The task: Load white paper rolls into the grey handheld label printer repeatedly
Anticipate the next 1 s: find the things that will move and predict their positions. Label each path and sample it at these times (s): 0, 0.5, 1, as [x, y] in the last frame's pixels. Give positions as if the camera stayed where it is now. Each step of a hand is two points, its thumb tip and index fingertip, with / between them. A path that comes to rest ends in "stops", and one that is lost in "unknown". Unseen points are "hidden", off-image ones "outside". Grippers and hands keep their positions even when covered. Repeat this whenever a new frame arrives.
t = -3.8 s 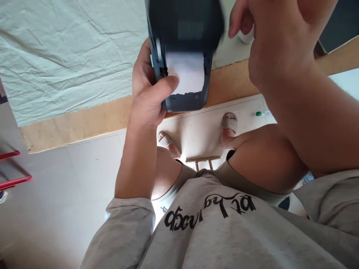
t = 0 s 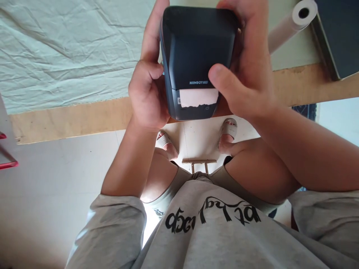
grey handheld label printer: [196, 61] [198, 62] [202, 67]
white paper roll: [198, 96] [196, 80] [206, 73]
right hand: [218, 71]/outside [238, 60]/[238, 20] [227, 71]/[222, 40]

